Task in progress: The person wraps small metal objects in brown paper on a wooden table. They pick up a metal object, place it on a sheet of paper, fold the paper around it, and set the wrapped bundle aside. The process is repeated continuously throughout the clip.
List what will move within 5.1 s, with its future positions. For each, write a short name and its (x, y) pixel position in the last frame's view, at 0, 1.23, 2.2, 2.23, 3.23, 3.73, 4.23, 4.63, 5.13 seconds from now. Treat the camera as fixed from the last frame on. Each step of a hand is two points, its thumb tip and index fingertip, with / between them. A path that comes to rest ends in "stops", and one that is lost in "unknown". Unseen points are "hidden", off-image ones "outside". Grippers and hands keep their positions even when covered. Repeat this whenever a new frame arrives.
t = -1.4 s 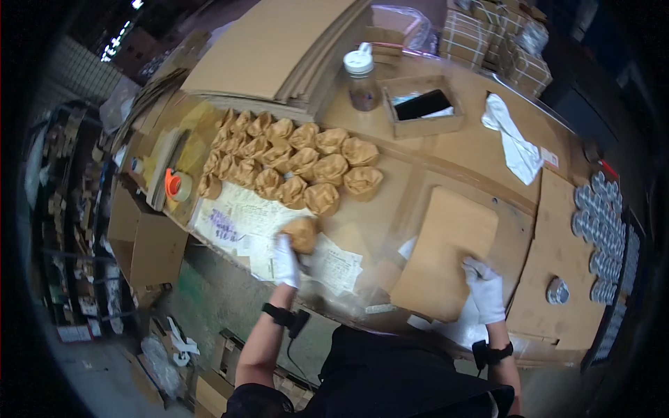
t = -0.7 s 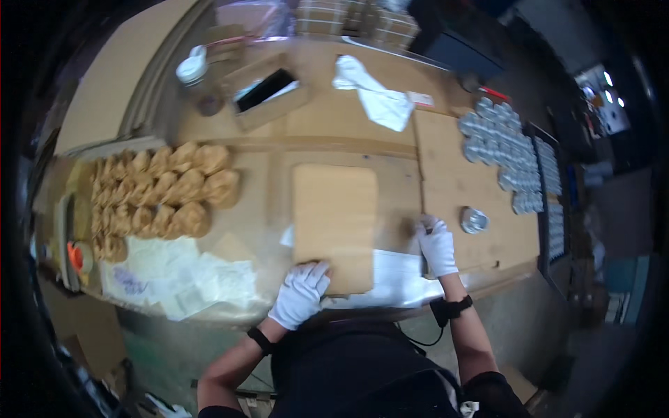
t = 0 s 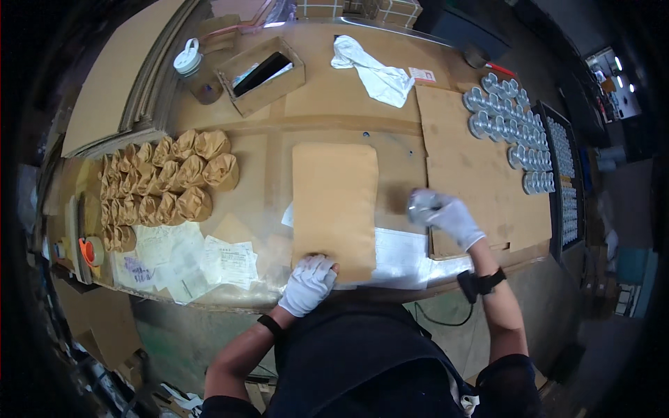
brown wrapping paper: (334, 212) (336, 175) (319, 185) (319, 187) (137, 238) stops
silver metal piston: (516, 157) (516, 157) (516, 157) (516, 157) (516, 157) (515, 159) (507, 160) (468, 192) (352, 232)
silver metal piston: (530, 159) (530, 159) (530, 159) (530, 159) (530, 159) (530, 159) (525, 158) (485, 178) (481, 177)
left hand: (332, 274)/(334, 267) (321, 176)/(325, 161) (315, 192)/(309, 174) (316, 192)/(310, 175) (224, 244)/(215, 233) (324, 271)/(333, 255) (327, 264)/(333, 256) (329, 276)/(332, 265) (327, 285)/(334, 275)
right hand: (418, 213)/(420, 204) (333, 193)/(341, 155) (327, 216)/(327, 191) (325, 215)/(327, 190) (413, 198)/(413, 195) (522, 163)/(525, 164) (514, 167)/(516, 166) (470, 192)/(480, 191) (354, 232)/(352, 232)

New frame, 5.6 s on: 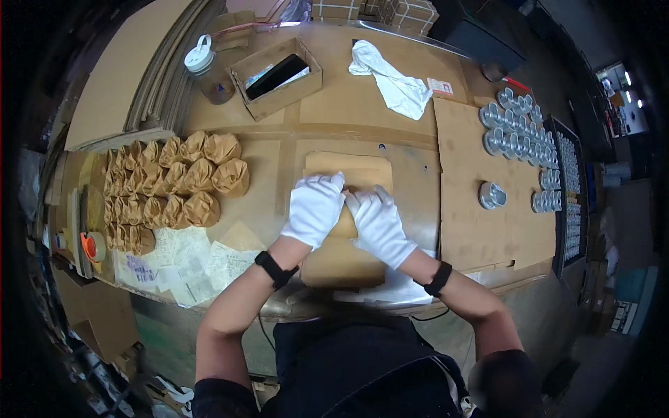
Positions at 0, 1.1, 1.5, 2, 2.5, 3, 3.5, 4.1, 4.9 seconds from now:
silver metal piston: (492, 195) (492, 195) (492, 195) (492, 195) (492, 195) (480, 199) (356, 257) hidden hidden
brown wrapping paper: (346, 212) (349, 198) (328, 199) (182, 249) (163, 245) stops
brown wrapping paper: (350, 167) (350, 167) (350, 167) (350, 167) (350, 167) (350, 167) (348, 211) (356, 195) (361, 194)
left hand: (345, 205)/(339, 186) (349, 198)/(338, 176) (323, 202)/(316, 186) (171, 254)/(181, 250) (335, 285)/(333, 261) (343, 283)/(347, 273) (340, 272)/(342, 256) (352, 201)/(344, 173) (349, 196)/(340, 175)
right hand: (352, 240)/(350, 202) (362, 206)/(361, 185) (330, 232)/(329, 206) (364, 232)/(357, 226) (436, 211)/(439, 204) (478, 201)/(482, 200) (350, 248)/(354, 245) (367, 219)/(371, 174) (369, 203)/(373, 185)

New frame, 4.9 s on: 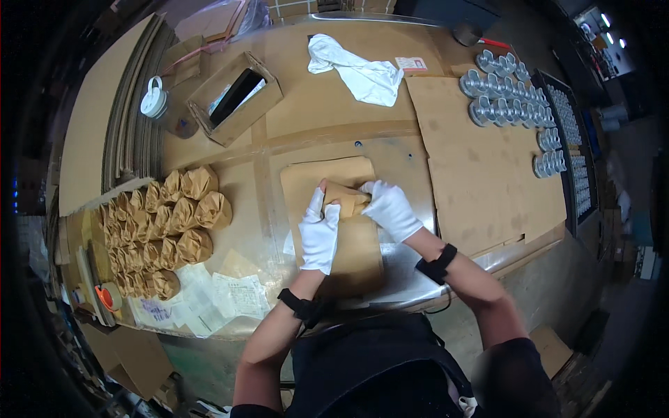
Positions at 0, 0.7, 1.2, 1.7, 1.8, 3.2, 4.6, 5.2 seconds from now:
brown wrapping paper: (344, 199) (264, 260) hidden hidden hidden (181, 283) stops
silver metal piston: (541, 165) (541, 165) (541, 165) (546, 169) (547, 173) (338, 277) hidden hidden
silver metal piston: (552, 163) (552, 163) (552, 163) (557, 166) (560, 169) (488, 180) stops
brown wrapping paper: (353, 246) (353, 246) (353, 246) (353, 246) (353, 246) (332, 236) (338, 203) (292, 217)
left hand: (332, 203)/(319, 182) (257, 264)/(248, 254) (288, 283)/(279, 265) (338, 290)/(348, 281) (339, 290)/(349, 280) (337, 304)/(339, 293) (338, 205)/(320, 185) (300, 219)/(295, 207)
right hand: (355, 205)/(356, 185) (344, 253)/(332, 242) (402, 211)/(400, 205) (547, 169)/(548, 165) (549, 172)/(550, 166) (341, 265)/(337, 262) (351, 219)/(344, 185) (323, 234)/(317, 223)

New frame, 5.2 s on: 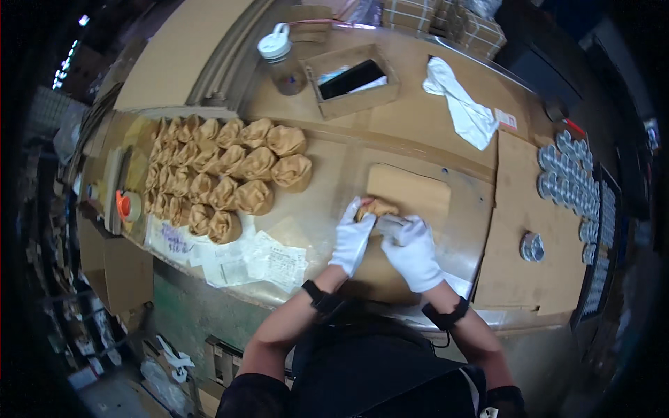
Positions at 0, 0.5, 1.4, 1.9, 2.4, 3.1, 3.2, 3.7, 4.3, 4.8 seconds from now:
silver metal piston: (532, 247) (532, 247) (433, 258) (411, 268) (406, 251) hidden hidden hidden hidden hidden
brown wrapping paper: (376, 210) (251, 230) stops
brown wrapping paper: (410, 199) (410, 199) (410, 199) (401, 233) (403, 230) (409, 202) (411, 202) (419, 206) (308, 213) (289, 208)
left hand: (370, 215)/(368, 202) (299, 254)/(295, 237) (374, 299)/(380, 293) (375, 296)/(377, 290) (392, 258)/(395, 249) (394, 200)/(403, 182) (394, 193)/(403, 173) (412, 205)/(406, 182) (292, 216)/(288, 203) (378, 291)/(386, 284)
right hand: (389, 237)/(388, 224) (447, 254)/(443, 248) (430, 261)/(429, 254) (413, 264)/(407, 261) (408, 256)/(421, 239) (410, 213)/(422, 180) (410, 214)/(425, 183) (436, 211)/(435, 198) (407, 234)/(399, 224) (549, 190)/(554, 190)

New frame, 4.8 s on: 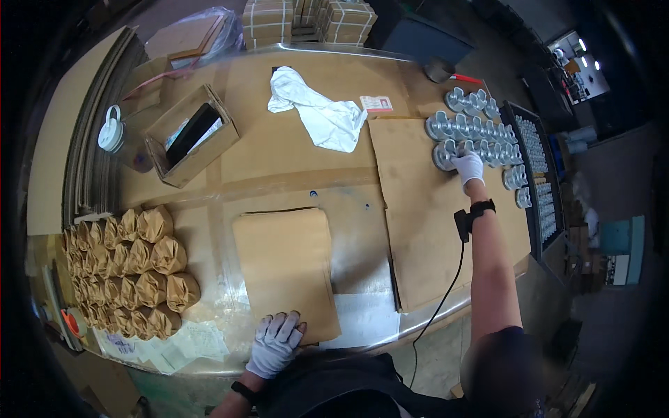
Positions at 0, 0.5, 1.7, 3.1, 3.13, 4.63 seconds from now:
silver metal piston: (445, 156) (423, 230) hidden hidden hidden hidden
silver metal piston: (465, 153) (445, 218) (438, 240) stops
brown wrapping paper: (285, 274) (285, 274) (293, 275) (255, 260) (253, 266) (100, 339)
left hand: (299, 334)/(302, 325) (301, 337)/(304, 328) (298, 269)/(285, 246) (255, 258)/(249, 243) (249, 267)/(244, 251) (304, 330)/(304, 322)
right hand: (454, 154)/(460, 151) (433, 225)/(436, 223) (298, 287)/(295, 245) (266, 291)/(257, 273) (268, 295)/(258, 281) (437, 223)/(445, 218)

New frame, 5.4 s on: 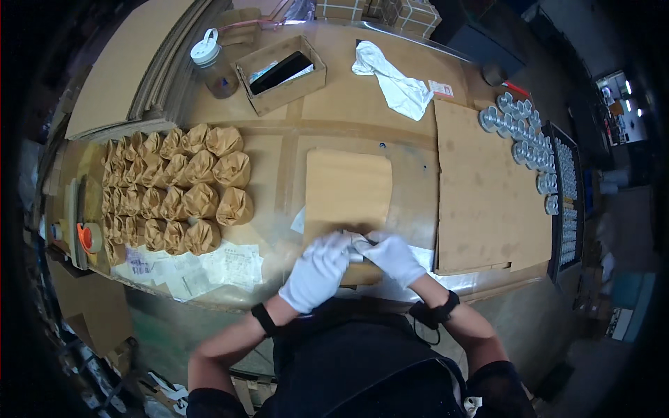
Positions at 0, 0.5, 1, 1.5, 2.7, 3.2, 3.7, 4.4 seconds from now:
brown wrapping paper: (348, 206) (356, 211) (347, 191) (339, 190) (126, 260) stops
silver metal piston: (544, 184) (544, 184) (544, 184) (544, 184) (544, 184) (544, 184) (539, 184) (467, 221)
silver metal piston: (552, 184) (552, 184) (552, 184) (552, 184) (552, 184) (552, 184) (550, 183) (483, 200)
left hand: (345, 260)/(346, 249) (352, 225)/(345, 192) (340, 189)/(333, 168) (326, 190)/(325, 175) (275, 264)/(274, 248) (333, 281)/(345, 268) (331, 297)/(341, 273) (345, 282)/(346, 276)
right hand: (356, 248)/(362, 242) (364, 236)/(361, 189) (348, 208)/(357, 174) (348, 212)/(349, 192) (383, 226)/(376, 217) (536, 196)/(535, 197) (541, 188)/(543, 184) (463, 219)/(471, 212)

